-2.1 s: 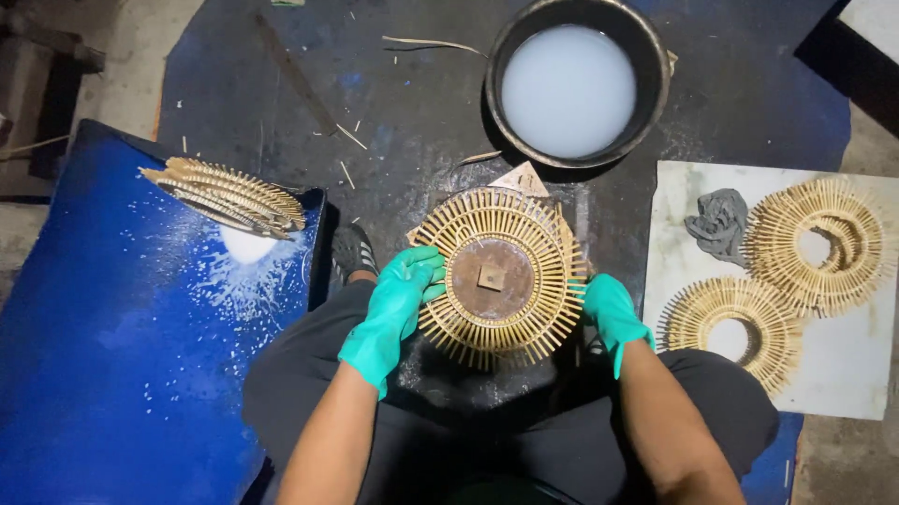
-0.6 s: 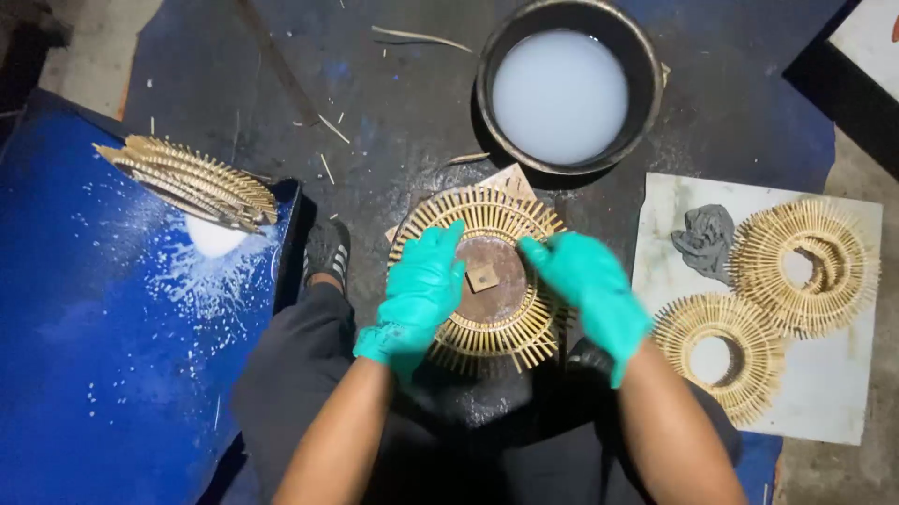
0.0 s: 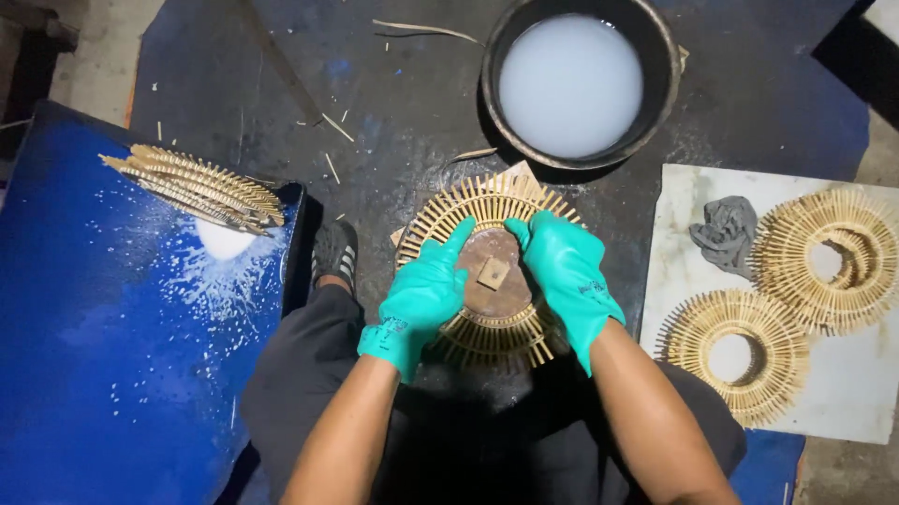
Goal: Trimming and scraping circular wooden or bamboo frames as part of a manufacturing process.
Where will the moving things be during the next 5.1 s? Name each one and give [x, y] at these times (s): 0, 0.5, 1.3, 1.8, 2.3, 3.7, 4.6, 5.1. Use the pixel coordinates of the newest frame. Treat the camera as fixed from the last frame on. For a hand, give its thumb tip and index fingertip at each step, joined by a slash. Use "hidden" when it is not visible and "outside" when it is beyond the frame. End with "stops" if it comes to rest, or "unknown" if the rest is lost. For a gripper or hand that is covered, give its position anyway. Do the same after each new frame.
spoked bamboo ring with wooden centre disc: [492, 272] [492, 269] [477, 253] [480, 264] [482, 269] [455, 287] [478, 284] [480, 273]
long dark metal knife: [571, 338] [571, 338] [571, 338] [571, 338] [571, 338] [571, 338] [571, 338] [600, 277]
short flat bamboo stick: hidden hidden hidden hidden hidden hidden [561, 316] [586, 252]
left hand: [462, 275]/[465, 221] [496, 336]/[477, 269] [381, 270]/[377, 245] [403, 270]/[404, 257] [493, 328]/[495, 242] [414, 274]/[423, 256] [423, 269]/[395, 239] [489, 299]/[462, 228]
right hand: [510, 223]/[539, 240] [586, 195]/[599, 217] [580, 245]/[568, 258] [554, 247]/[564, 261] [553, 257]/[564, 268] [621, 249]/[573, 253] [599, 268]/[618, 271] [596, 281]/[594, 299]

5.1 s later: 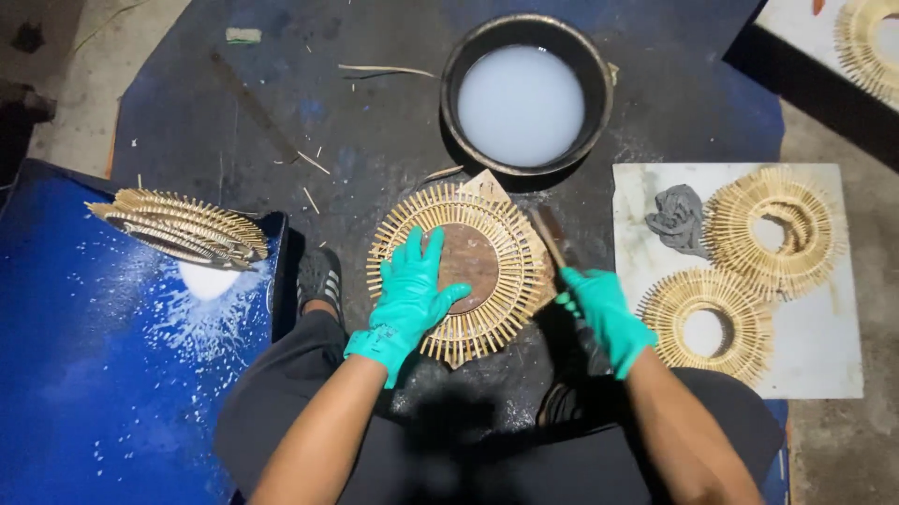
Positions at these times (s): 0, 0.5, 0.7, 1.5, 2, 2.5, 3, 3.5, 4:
spoked bamboo ring with wooden centre disc: [457, 271] [461, 265] [469, 264] [467, 256] [469, 258] [462, 249] [468, 259] stops
long dark metal knife: [565, 267] [548, 259] [655, 266] [593, 256] [614, 272] [657, 331] [661, 260] [613, 254] [609, 249]
short flat bamboo stick: [549, 245] [529, 297] [516, 262] [544, 266] [551, 266] [514, 316] [566, 271] [547, 272] [544, 266]
left hand: [466, 293]/[436, 231] [482, 237]/[487, 236] [469, 237]/[476, 228] [483, 289]/[453, 221] [482, 293]/[459, 224] [482, 293]/[464, 225] [478, 304]/[472, 238] [484, 305]/[472, 234] [490, 296]/[468, 229]
right hand: [562, 271]/[563, 288] [563, 307]/[562, 309] [629, 284]/[643, 266] [579, 269]/[600, 270] [587, 271]/[593, 286] [566, 309]/[557, 292] [601, 275]/[609, 282] [578, 274]/[610, 281] [575, 268]/[605, 272]

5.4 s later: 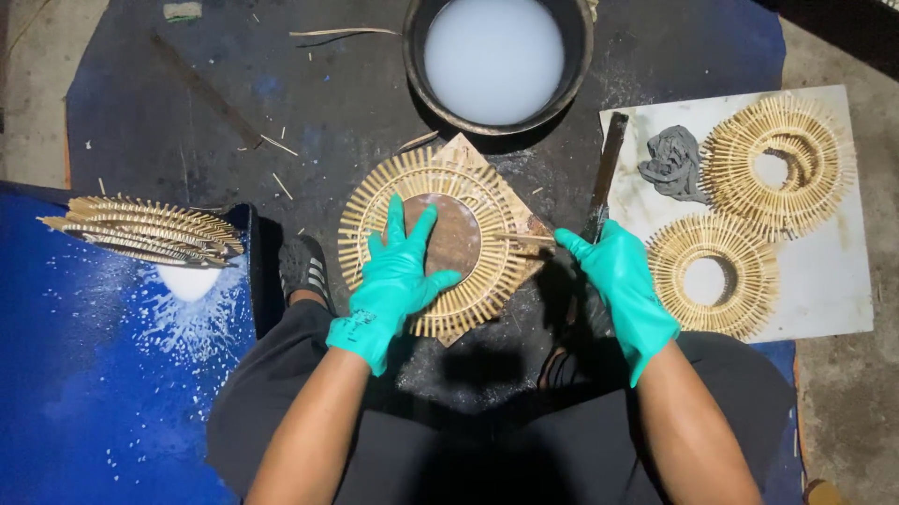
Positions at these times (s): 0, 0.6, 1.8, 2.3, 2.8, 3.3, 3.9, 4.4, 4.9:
long dark metal knife: [598, 210] [584, 279] [580, 232] [566, 367] [560, 368] [588, 332] [570, 386] [520, 387] [528, 390]
short flat bamboo stick: [527, 238] [532, 259] [517, 241] [530, 337] [518, 354] [533, 321] [523, 352] [489, 385] [500, 367]
left hand: [451, 284]/[436, 214] [452, 283]/[434, 208] [456, 291]/[444, 213] [459, 285]/[439, 208] [452, 291]/[451, 217] [452, 293]/[457, 225] [465, 278]/[438, 206] [471, 274]/[422, 205] [471, 276]/[423, 202]
right hand: [558, 236]/[587, 238] [563, 255]/[561, 262] [548, 240]/[575, 233] [558, 321]/[544, 318] [558, 320]/[524, 330] [572, 309]/[585, 278] [553, 333]/[539, 314] [519, 377]/[500, 363] [531, 365]/[508, 353]

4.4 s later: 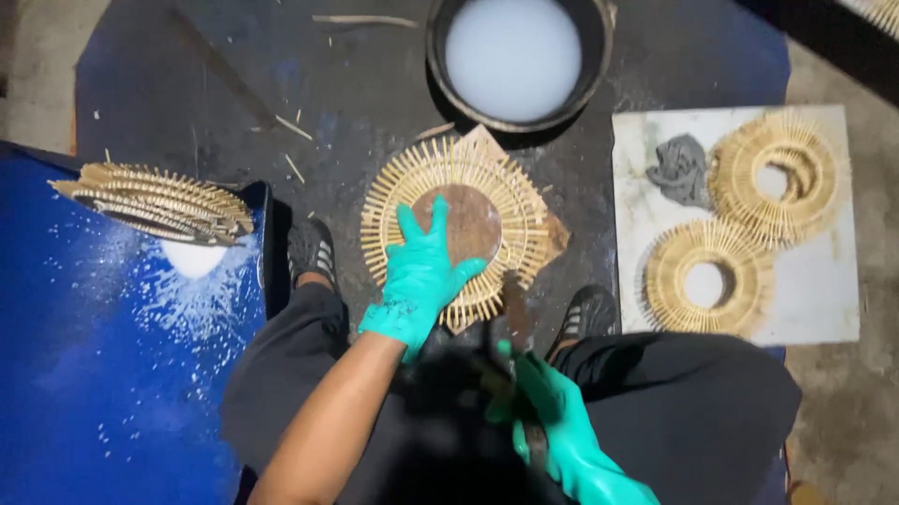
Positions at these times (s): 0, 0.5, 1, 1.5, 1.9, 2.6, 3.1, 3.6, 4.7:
long dark metal knife: [527, 386] [533, 389] [538, 376] [602, 332] [593, 223] [583, 216] [593, 217] [652, 231] [671, 277]
short flat bamboo stick: [496, 383] [507, 366] [506, 368] [557, 303] [528, 235] [522, 232] [528, 229] [572, 244] [552, 279]
left hand: [480, 272]/[434, 201] [480, 274]/[436, 198] [477, 279]/[442, 202] [459, 289]/[460, 217] [472, 285]/[454, 209] [473, 283]/[447, 206] [461, 288]/[454, 214] [466, 285]/[453, 212] [448, 280]/[462, 227]
right hand: [526, 376]/[507, 361] [537, 364]/[514, 352] [534, 347]/[513, 343] [586, 304]/[576, 298] [560, 233]/[594, 232] [554, 226]/[585, 220] [563, 224]/[597, 224] [608, 221]/[616, 213] [564, 265]/[559, 248]

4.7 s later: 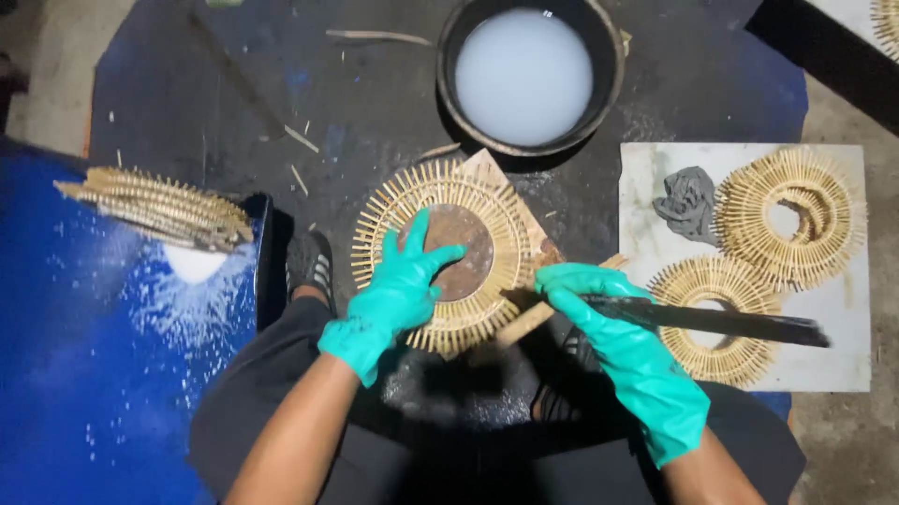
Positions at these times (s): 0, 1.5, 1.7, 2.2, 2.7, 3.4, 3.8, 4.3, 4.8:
spoked bamboo ring with wooden centre disc: [447, 255] [465, 267] [475, 267] [457, 268] [571, 281] [497, 287] [455, 293] [438, 264] [437, 257]
long dark metal knife: [667, 317] [693, 238] [631, 265] [600, 280] [591, 274] [659, 315] [677, 339] [589, 394] [568, 371]
short flat bamboo stick: [548, 309] [621, 213] [582, 243] [534, 254] stops
left hand: [445, 300]/[463, 248] [431, 288]/[426, 239] [401, 257]/[373, 235] [374, 252]/[382, 260] [568, 342]/[575, 286] [501, 286]/[502, 267] [485, 316]/[469, 247] [481, 294]/[472, 220] [472, 301]/[465, 215]
right hand: [560, 296]/[556, 279] [656, 218]/[651, 230] [614, 251]/[608, 260] [579, 244]/[572, 253] [586, 256]/[552, 249] [674, 264]/[642, 255] [697, 300]/[699, 257] [596, 346]/[577, 329] [562, 334]/[555, 312]

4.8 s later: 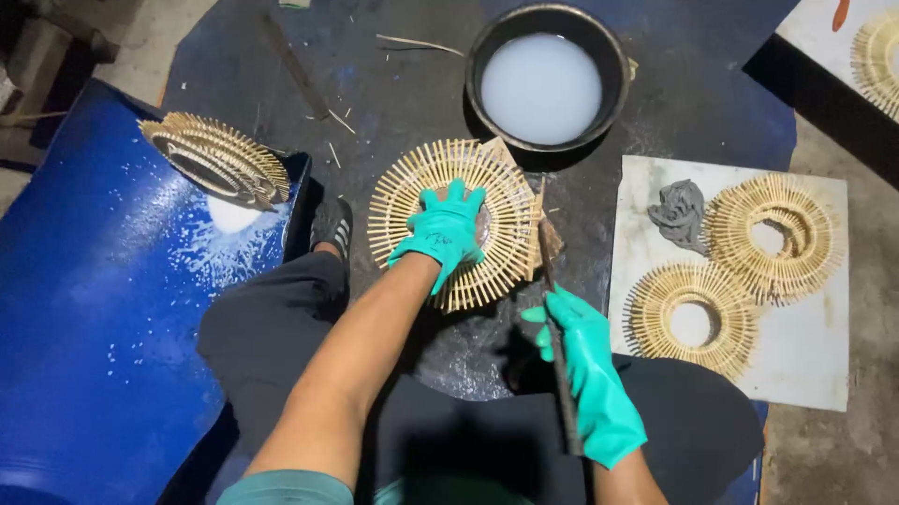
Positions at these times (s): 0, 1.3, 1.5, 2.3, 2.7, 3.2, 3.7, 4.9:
left hand: [479, 266]/[483, 193] [475, 255]/[473, 187] [473, 258]/[477, 190] [475, 247]/[470, 189] [468, 256]/[481, 196] [482, 251]/[478, 191] [483, 257]/[486, 196] [492, 253]/[492, 201]
right hand: [555, 299]/[552, 286] [555, 289]/[555, 276] [554, 285]/[555, 273] [545, 283]/[545, 270] [546, 284]/[543, 274] [557, 285]/[556, 274] [548, 288]/[545, 279] [556, 290]/[554, 276]

